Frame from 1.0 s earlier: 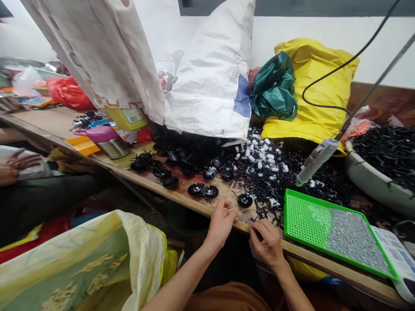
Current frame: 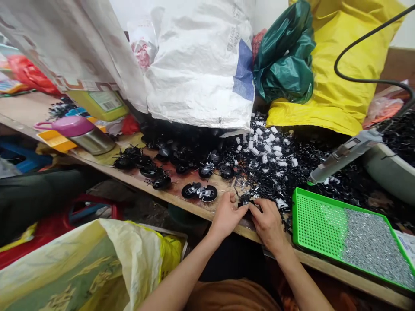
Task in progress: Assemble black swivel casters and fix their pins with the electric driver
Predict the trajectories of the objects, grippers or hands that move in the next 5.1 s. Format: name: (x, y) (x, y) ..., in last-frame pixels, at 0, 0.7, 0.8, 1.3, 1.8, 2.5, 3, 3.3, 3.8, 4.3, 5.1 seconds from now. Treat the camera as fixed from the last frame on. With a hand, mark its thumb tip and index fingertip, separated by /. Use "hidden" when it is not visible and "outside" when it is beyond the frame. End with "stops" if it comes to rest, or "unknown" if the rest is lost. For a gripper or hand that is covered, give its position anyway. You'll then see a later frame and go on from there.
black round caster body with metal insert: (245, 202) (242, 211) (242, 211) (235, 217) (231, 214) (235, 211) (237, 207) stops
left hand: (247, 205)/(238, 197) (247, 208)/(242, 200) (246, 209)/(241, 198) (240, 219)/(237, 209) (235, 211)/(232, 202) (237, 208)/(236, 201) (240, 206)/(237, 198) (241, 204)/(238, 196) (242, 202)/(238, 194) (244, 206)/(239, 196) (242, 207)/(238, 198)
right hand: (254, 211)/(249, 205) (256, 222)/(246, 214) (256, 223)/(249, 212) (257, 201)/(254, 194) (248, 194)/(248, 198) (258, 181)/(255, 182) (257, 199)/(254, 203) (268, 199)/(266, 202) (258, 199)/(253, 198) (275, 216)/(270, 219) (277, 181)/(275, 177)

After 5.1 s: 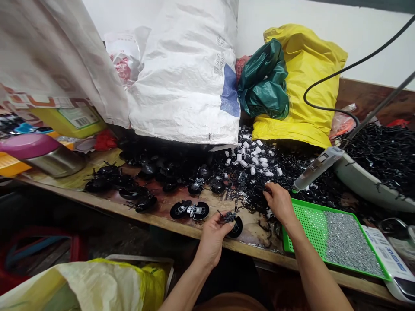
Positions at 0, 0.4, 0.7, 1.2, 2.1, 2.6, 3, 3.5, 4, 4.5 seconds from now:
black round caster body with metal insert: (233, 224) (233, 223) (232, 223) (232, 224) (242, 212) (256, 196) (248, 189) (245, 220) (243, 228) (242, 219)
thin black plastic prong: hidden hidden hidden hidden hidden hidden hidden (279, 189) (276, 182) (252, 221)
left hand: (236, 222)/(231, 213) (236, 220)/(232, 211) (236, 221)/(233, 211) (235, 222)/(231, 213) (246, 211)/(241, 202) (260, 199)/(259, 191) (253, 191)/(250, 184) (248, 217)/(242, 208) (246, 224)/(241, 215) (241, 216)/(235, 208)
right hand: (266, 192)/(264, 188) (260, 182)/(258, 182) (271, 199)/(266, 197) (268, 202)/(266, 204) (271, 209)/(263, 203) (274, 180)/(271, 181) (278, 178)/(275, 177) (279, 190)/(277, 189) (276, 186)/(271, 188) (255, 220)/(254, 222)

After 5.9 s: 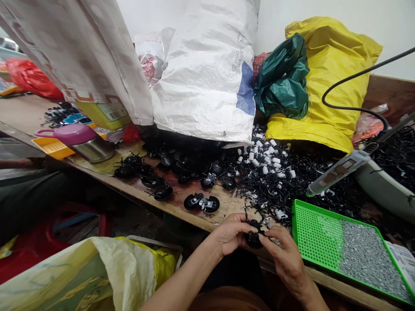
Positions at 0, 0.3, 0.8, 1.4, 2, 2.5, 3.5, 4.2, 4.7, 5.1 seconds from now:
black round caster body with metal insert: (254, 233) (254, 236) (243, 223) stops
thin black plastic prong: (261, 232) (264, 240) (253, 225) hidden hidden hidden hidden hidden hidden hidden
left hand: (258, 233)/(255, 224) (258, 240)/(258, 229) (249, 223)/(246, 212) (247, 223)/(250, 217) (248, 222)/(249, 215) (249, 221)/(249, 212) (246, 223)/(249, 215) (246, 224)/(251, 217) (246, 224)/(251, 218) (248, 223)/(250, 215)
right hand: (268, 245)/(258, 238) (267, 250)/(257, 246) (269, 227)/(257, 223) (272, 185)/(267, 184) (286, 197)/(280, 189) (291, 191)/(283, 183) (296, 164)/(299, 154) (290, 169)/(288, 163) (286, 179)/(285, 179) (298, 211)/(298, 208)

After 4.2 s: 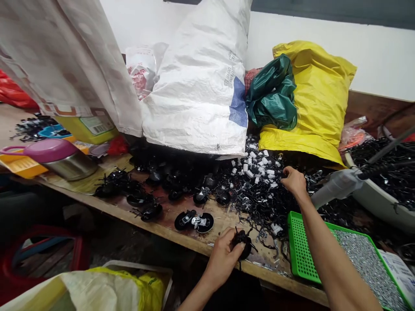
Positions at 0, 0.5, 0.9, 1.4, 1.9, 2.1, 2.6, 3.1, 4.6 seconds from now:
black round caster body with metal insert: (242, 244) (242, 245) (243, 243) (241, 243) (243, 243) (242, 241) (242, 240) (243, 242) (280, 250)
left hand: (243, 243)/(248, 235) (243, 244)/(248, 236) (245, 242)/(247, 232) (244, 241)/(243, 231) (246, 242)/(245, 231) (246, 241)/(245, 230) (246, 240)/(243, 228) (246, 241)/(245, 229) (286, 247)/(284, 237)
right hand: (285, 180)/(283, 173) (282, 192)/(281, 191) (296, 225)/(295, 222) (295, 222)/(291, 216) (348, 203)/(344, 194) (339, 199)/(339, 187) (338, 194)/(340, 193) (333, 201)/(331, 205) (303, 260)/(308, 249)

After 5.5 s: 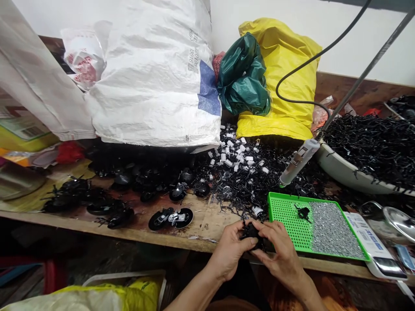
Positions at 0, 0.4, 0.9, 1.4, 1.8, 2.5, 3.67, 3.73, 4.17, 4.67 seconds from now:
black round caster body with metal insert: (250, 237) (251, 235) (251, 234) (249, 234) (239, 241) (229, 235) (132, 240) (141, 235) (159, 219) (154, 227)
black round caster shell: (182, 218) (182, 218) (182, 218) (182, 218) (182, 218) (182, 218) (174, 224) (184, 225) (205, 224) (209, 217)
black pronged cover piece: (262, 239) (263, 239) (255, 230) (251, 232) (242, 237) (230, 227) (133, 236) (142, 230) (158, 215) (154, 223)
left hand: (262, 242)/(261, 226) (261, 239)/(260, 225) (255, 229)/(254, 223) (249, 242)/(252, 218) (249, 254)/(255, 237) (227, 239)/(236, 227) (138, 235)/(129, 226) (148, 230)/(141, 222) (159, 218)/(159, 215) (159, 223)/(156, 213)
right hand: (256, 245)/(253, 227) (255, 246)/(255, 228) (266, 232)/(262, 224) (252, 240)/(256, 219) (251, 242)/(245, 231) unknown

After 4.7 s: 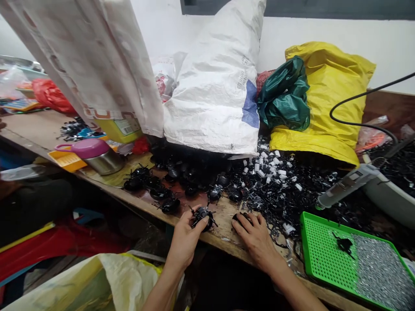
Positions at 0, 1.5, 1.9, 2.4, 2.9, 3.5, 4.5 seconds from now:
black round caster body with metal insert: (202, 218) (311, 282) (309, 273) (306, 263) stops
black round caster shell: (241, 221) (264, 219) stops
black pronged cover piece: (202, 214) (312, 281) (311, 272) (307, 262) stops
left hand: (206, 215)/(202, 206) (312, 300)/(326, 291) (308, 288)/(323, 277) (305, 276)/(318, 269) (308, 277)/(319, 269) stops
right hand: (245, 230)/(233, 221) (306, 220)/(303, 211) (362, 259)/(360, 250) (326, 260)/(314, 252) (317, 249)/(312, 234) (314, 231)/(316, 220) (312, 237)/(306, 236)

